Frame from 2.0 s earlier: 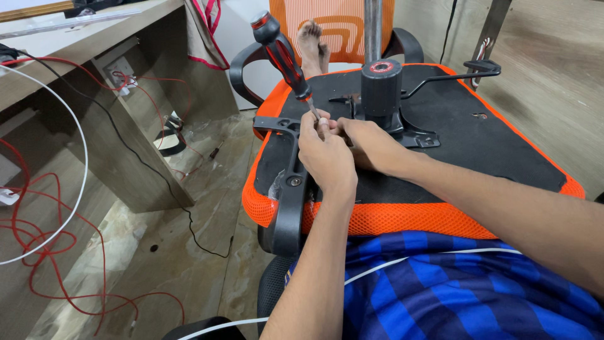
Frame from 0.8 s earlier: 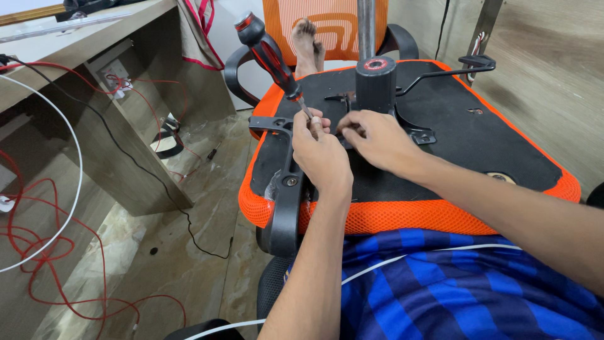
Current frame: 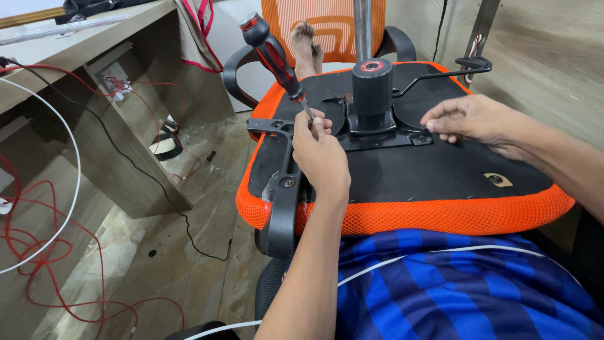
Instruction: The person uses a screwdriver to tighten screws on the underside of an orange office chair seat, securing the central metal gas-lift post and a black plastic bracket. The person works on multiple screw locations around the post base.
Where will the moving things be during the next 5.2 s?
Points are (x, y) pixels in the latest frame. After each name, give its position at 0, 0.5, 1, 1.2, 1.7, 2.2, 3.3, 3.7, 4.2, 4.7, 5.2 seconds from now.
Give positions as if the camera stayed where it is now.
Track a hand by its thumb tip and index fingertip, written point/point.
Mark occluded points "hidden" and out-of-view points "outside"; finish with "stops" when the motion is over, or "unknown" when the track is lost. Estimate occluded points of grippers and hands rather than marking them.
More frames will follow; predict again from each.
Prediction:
small metal screw: (428, 131) (427, 135) (418, 138) (416, 139) (418, 139) hidden (424, 139) (422, 137) (418, 140) (424, 138) (424, 138)
right hand: (429, 125)/(422, 126) (429, 128)/(425, 132) (421, 135)/(425, 134) (419, 135)/(430, 133) (421, 134)/(424, 133) (410, 139)/(433, 133) (427, 133)/(419, 132) (427, 133)/(416, 128) (423, 134)/(425, 134) (425, 131)/(419, 126) (429, 128)/(421, 123)

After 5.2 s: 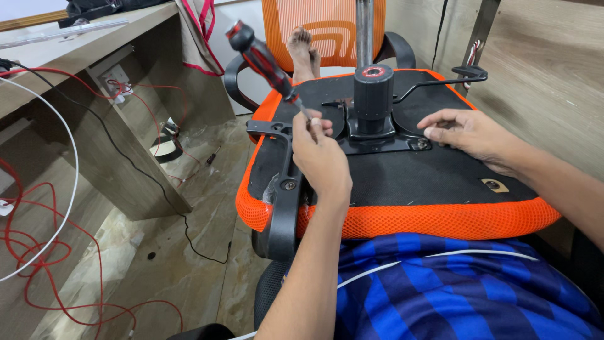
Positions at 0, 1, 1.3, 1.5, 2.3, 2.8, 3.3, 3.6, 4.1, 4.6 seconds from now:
red and black screwdriver: (275, 77) (463, 57) (458, 57) (454, 59) (453, 56) (454, 63) (456, 57) (450, 53) (454, 54) (460, 54)
left hand: (316, 120)/(324, 116) (412, 134)/(418, 122) (398, 142)/(413, 123) (407, 135)/(417, 127) (413, 133)/(423, 122) (433, 137)/(425, 135) (420, 139)/(425, 129) (413, 140)/(424, 128) (413, 141)/(424, 127) (428, 143)/(424, 134)
right hand: (429, 134)/(421, 129) (460, 60)/(458, 45) (455, 60)/(454, 50) (450, 61)/(453, 48) (444, 62)/(452, 46) (444, 66)/(454, 50) (449, 59)/(461, 42) (437, 60)/(455, 47) (442, 58)/(458, 41) (448, 57)/(460, 39)

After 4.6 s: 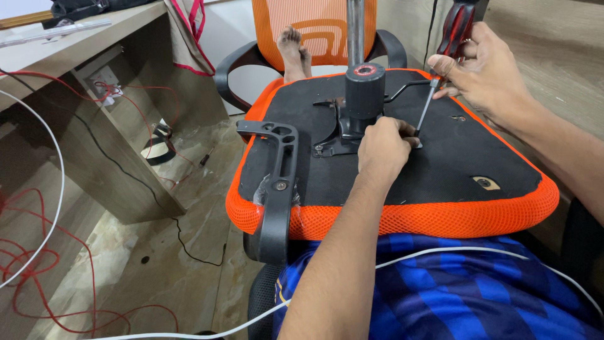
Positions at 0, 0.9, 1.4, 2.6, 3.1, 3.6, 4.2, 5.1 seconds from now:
red and black screwdriver: (445, 55) (443, 58) (446, 58) (447, 60) (446, 72) (447, 76) (446, 79) (422, 86)
left hand: (416, 143)/(412, 134) (419, 140)/(414, 134) (420, 140)/(415, 135) (421, 137)/(417, 134) (420, 137)/(417, 134) (420, 136)/(417, 135) (420, 138)/(417, 136) (419, 129)/(418, 124)
right hand: (434, 58)/(446, 41) (429, 65)/(442, 44) (433, 66)/(445, 34) (435, 64)/(446, 30) (438, 63)/(444, 56) (443, 61)/(443, 66) (445, 62)/(445, 68) (414, 72)/(420, 79)

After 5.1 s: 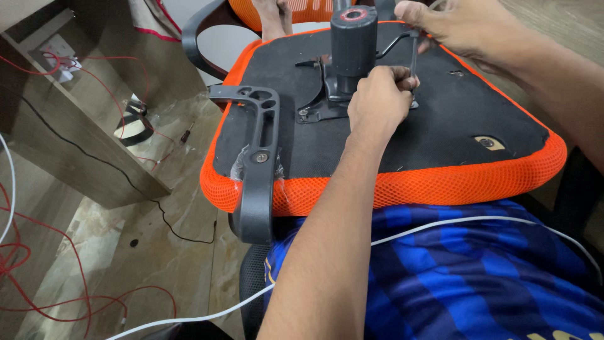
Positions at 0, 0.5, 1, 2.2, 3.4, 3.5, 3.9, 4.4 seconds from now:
red and black screwdriver: (415, 33) (408, 18) (400, 18) (400, 27) (404, 23) (404, 26) (415, 20) (417, 8)
right hand: (406, 15)/(413, 25) (402, 27)/(401, 9) (403, 16)/(390, 11) (398, 20)/(384, 20) (400, 23)/(393, 17) (401, 24)/(395, 23) (406, 24)/(403, 11) (423, 7)/outside

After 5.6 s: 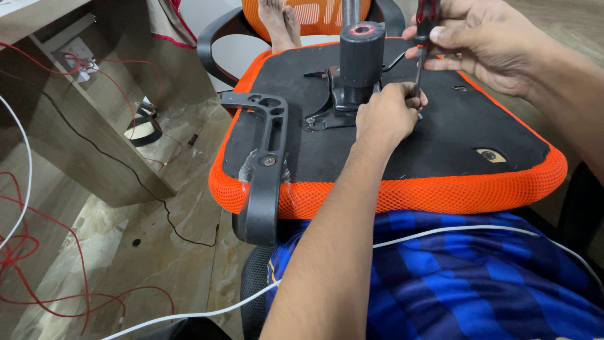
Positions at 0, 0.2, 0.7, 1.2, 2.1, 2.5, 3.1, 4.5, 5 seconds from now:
red and black screwdriver: (425, 28) (426, 28) (423, 30) (425, 29) (436, 20) (425, 20) (419, 25) (410, 29) (415, 28)
right hand: (434, 33)/(419, 22) (422, 44)/(420, 23) (425, 43)/(414, 27) (435, 34)/(419, 26) (410, 36)/(422, 13) (420, 37)/(419, 15) (412, 50)/(420, 27) (417, 46)/(403, 34) (404, 57)/(398, 45)

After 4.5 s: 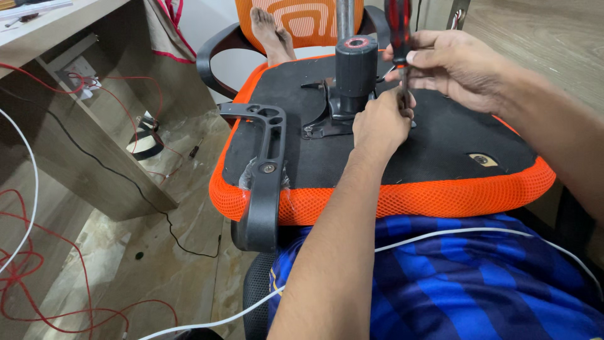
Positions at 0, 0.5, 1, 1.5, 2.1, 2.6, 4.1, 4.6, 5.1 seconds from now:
red and black screwdriver: (400, 42) (406, 42) (407, 41) (411, 39) (412, 39) (414, 38) (425, 36) stops
right hand: (408, 58)/(395, 47) (396, 69)/(390, 58) (402, 65)/(401, 51) (415, 53)/(400, 45) (412, 46)/(398, 41) (410, 52)/(409, 37) (416, 36)/(415, 25) (424, 40)/(421, 31) (430, 25)/(416, 16)

